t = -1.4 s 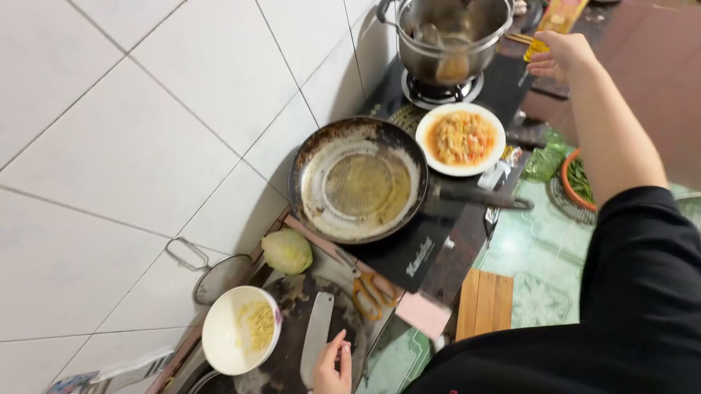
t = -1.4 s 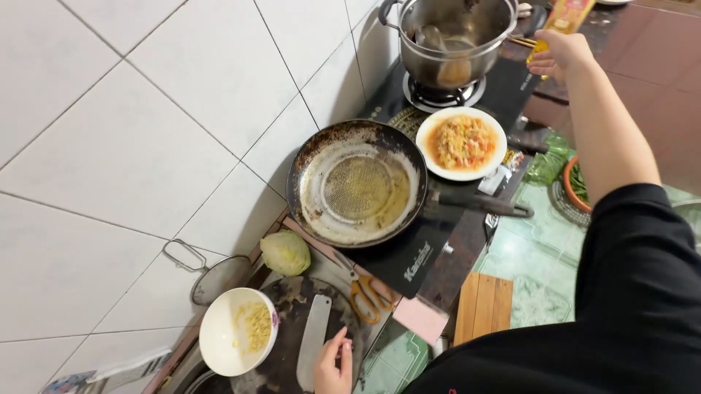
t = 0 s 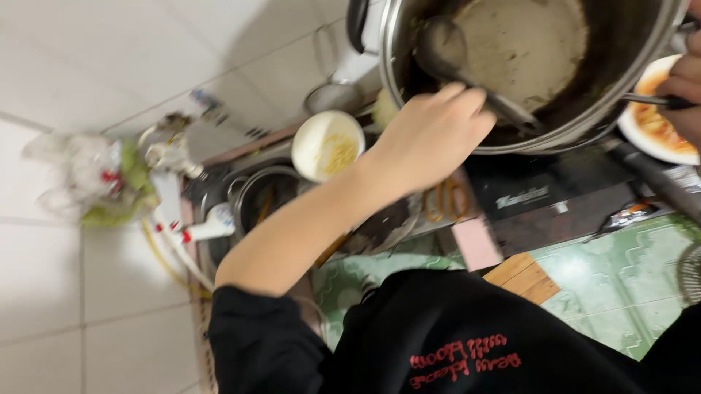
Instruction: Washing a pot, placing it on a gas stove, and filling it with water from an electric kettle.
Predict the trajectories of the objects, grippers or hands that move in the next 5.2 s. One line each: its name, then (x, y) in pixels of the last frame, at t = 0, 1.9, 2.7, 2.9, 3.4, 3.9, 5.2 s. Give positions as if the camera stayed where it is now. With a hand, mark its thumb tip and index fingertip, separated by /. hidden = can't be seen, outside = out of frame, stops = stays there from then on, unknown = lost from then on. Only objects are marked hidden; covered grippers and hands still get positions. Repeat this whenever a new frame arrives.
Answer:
large steel pot: hidden (305, 201) (275, 205) (265, 205) (259, 216) (272, 211) (279, 209)
metal ladle: (460, 68) hidden hidden hidden (405, 155) stops
pair of long wooden chopsticks: (266, 205) (267, 230) (283, 249) (262, 275) (268, 261) (278, 267) (278, 267)
steel wool scrubber: hidden (206, 190) (206, 190) (206, 190) (206, 190) hidden (220, 175)
left hand: (469, 141)/(470, 134) (252, 259)/(249, 259) (245, 276)/(241, 264) (221, 321)/(211, 311) (230, 288)/(220, 281) unknown

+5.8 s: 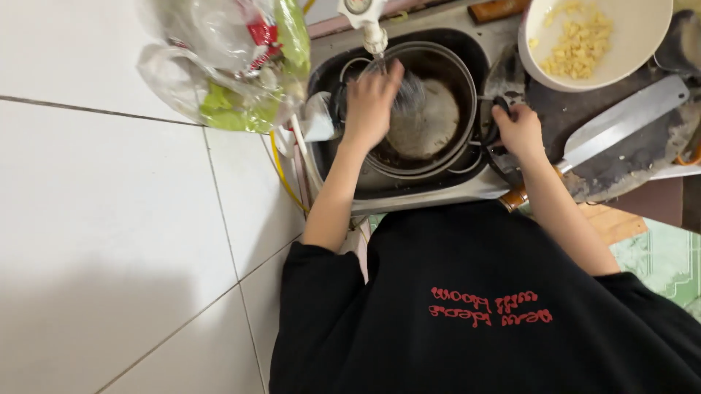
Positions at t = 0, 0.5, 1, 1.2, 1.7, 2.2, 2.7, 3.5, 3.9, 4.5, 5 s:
large steel pot: (416, 109) (412, 113) (411, 110) (406, 112) (402, 109) (404, 108) (404, 101) (396, 107) (399, 108) (390, 100) (396, 102)
steel wool scrubber: (403, 93) (408, 103) (415, 82) (420, 142) (415, 100) (422, 114) (427, 85) (431, 133) (408, 134) (404, 136) (362, 90)
left hand: (380, 100)/(398, 68) (402, 104)/(415, 86) (416, 101)/(413, 98) (412, 141)/(410, 139) (419, 105)/(422, 93) (414, 114)/(415, 104) (430, 98)/(433, 87) (448, 120)/(437, 128) (420, 141)/(414, 125) (412, 133)/(407, 129) (382, 104)/(381, 92)
right hand: (491, 112)/(502, 117) (496, 100)/(488, 121) (495, 103)/(488, 124) (490, 105)/(483, 126) (476, 110)/(472, 133) (476, 110)/(471, 132) (477, 111)/(473, 135) (463, 116)/(459, 139) (469, 114)/(466, 137) (446, 114)/(447, 132) (456, 111)/(454, 131)

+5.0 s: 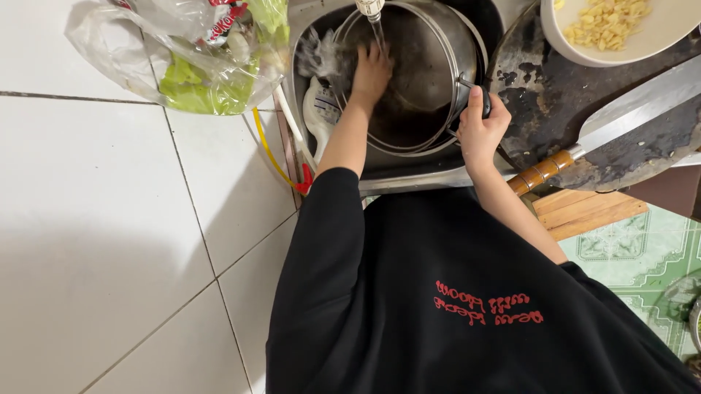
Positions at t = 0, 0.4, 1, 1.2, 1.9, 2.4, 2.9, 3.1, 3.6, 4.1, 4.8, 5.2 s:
large steel pot: (405, 74) (406, 81) (408, 82) (408, 82) (403, 88) (398, 82) (397, 84) (395, 83) (399, 79) (396, 86) (389, 83) (382, 81)
steel wool scrubber: (367, 57) (419, 129) (437, 62) (449, 71) (428, 41) (349, 95) (408, 31) (437, 43) (414, 134) (417, 8) (364, 134) (357, 122)
left hand: (389, 73)/(388, 60) (428, 124)/(428, 110) (449, 32)/(459, 37) (451, 50)/(453, 54) (432, 84)/(443, 78) (384, 101)/(385, 82) (426, 32)/(415, 22) (443, 41)/(429, 22) (414, 131)/(436, 119) (406, 73)/(402, 67) (397, 136)/(393, 130) (384, 97)/(384, 89)
right hand: (476, 89)/(471, 112) (488, 86)/(480, 112) (499, 72)/(494, 102) (499, 73)/(494, 101) (495, 69)/(492, 95) (488, 74)/(484, 101) (489, 67)/(484, 94) (485, 64)/(480, 88) (487, 59)/(482, 83) (481, 60)/(478, 87) (476, 68)/(475, 95) (446, 69)/(457, 85)

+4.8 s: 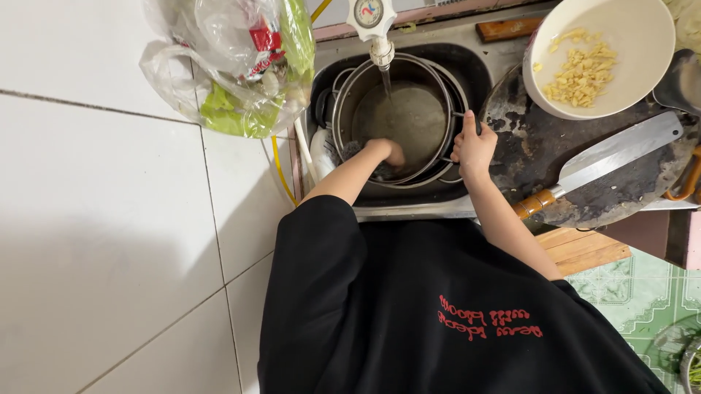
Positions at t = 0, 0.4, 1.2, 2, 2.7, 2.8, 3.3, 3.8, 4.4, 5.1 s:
large steel pot: (393, 118) (388, 116) (413, 120) (440, 112) (464, 111) (467, 112) (536, 108) (586, 111) (576, 107) (528, 109)
steel wool scrubber: (367, 162) (367, 148) (328, 96) (329, 121) stops
white faucet knob: (369, 12) (369, 12) (369, 12) (369, 12) (369, 12) (369, 12) (369, 12) (369, 12) (362, 16) (361, 29)
left hand: (396, 167)/(393, 161) (388, 130)/(388, 124) (333, 108)/(317, 93) (397, 129)/(396, 116) (445, 114)/(451, 101) (451, 115)/(458, 103) (432, 117)/(432, 84) (388, 51)/(345, 43) (375, 51)/outside (452, 132)/(465, 122)
right hand: (470, 111)/(468, 134) (444, 110)/(453, 124) (450, 139)/(457, 147) (444, 161)/(453, 173) (411, 194)/(429, 206) (406, 198)/(425, 209) (517, 201)/(521, 211) (694, 232)/(673, 254) (641, 212)/(637, 226) (535, 201)/(533, 211)

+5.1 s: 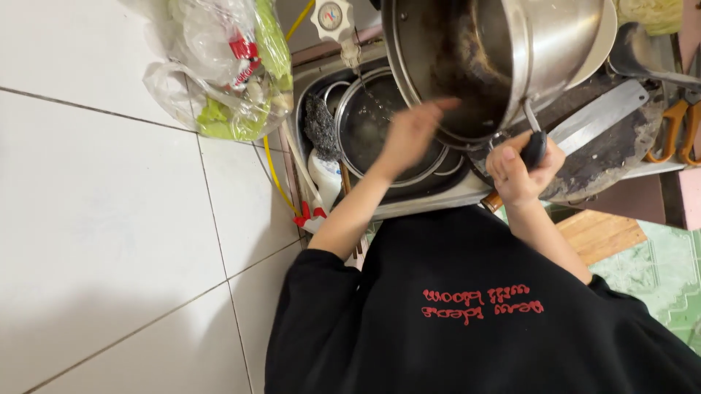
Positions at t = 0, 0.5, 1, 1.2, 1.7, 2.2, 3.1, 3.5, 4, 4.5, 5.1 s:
large steel pot: (487, 60) (478, 65) (485, 66) (483, 64) (474, 64) (496, 59) (552, 20) (454, 41) (406, 63) (432, 51) outside
white faucet knob: (331, 15) (331, 15) (331, 15) (331, 15) (331, 15) (331, 15) outside hidden hidden hidden outside
left hand: (430, 104)/(441, 96) (358, 117)/(353, 105) (354, 57)/(363, 50) (407, 79)/(412, 66) (416, 100)/(411, 65) (429, 125)/(452, 98) (354, 8)/outside (331, 1)/outside outside outside (694, 39)/(700, 23)
right hand: (509, 144)/(510, 155) (482, 147)/(487, 156) (487, 147)/(492, 160) (484, 145)/(489, 157) (482, 147)/(486, 157) (494, 152)/(499, 159) (552, 168)/(556, 177) (502, 199)/(512, 199) (465, 223)/(456, 201) (543, 243)/(532, 218) outside

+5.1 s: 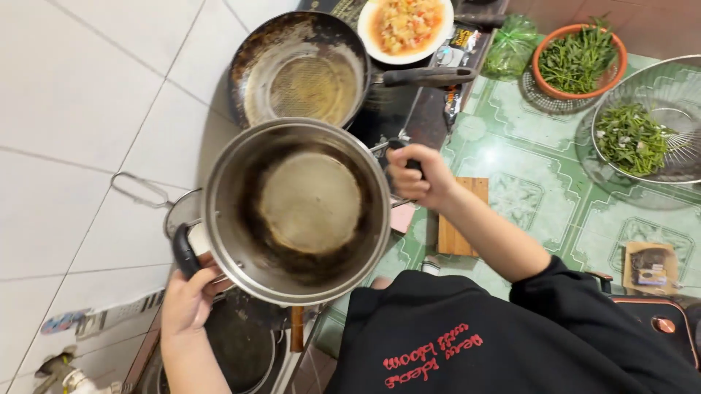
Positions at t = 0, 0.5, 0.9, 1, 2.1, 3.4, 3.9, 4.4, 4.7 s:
large steel pot: (298, 210) (319, 149) (233, 49) (223, 11) outside outside stops
worn frying pan with oil: (300, 74) (300, 74) (337, 80) (323, 77) outside stops
white plate of food: (405, 24) (405, 24) (405, 24) (405, 24) (405, 24) (405, 24) (401, 25) (429, 23) (453, 8)
left hand: (212, 270)/(216, 254) (221, 211)/(237, 226) (172, 153)/(194, 165) (173, 115)/(196, 129) outside (431, 64)/(426, 70) (425, 57)/(403, 76) (449, 64)/(424, 81) (468, 52)/(442, 65)
right hand: (398, 153)/(408, 166) (451, 18)/(444, 45) (431, 96)/(433, 88) (430, 101)/(431, 97) outside outside outside/(413, 1) outside outside

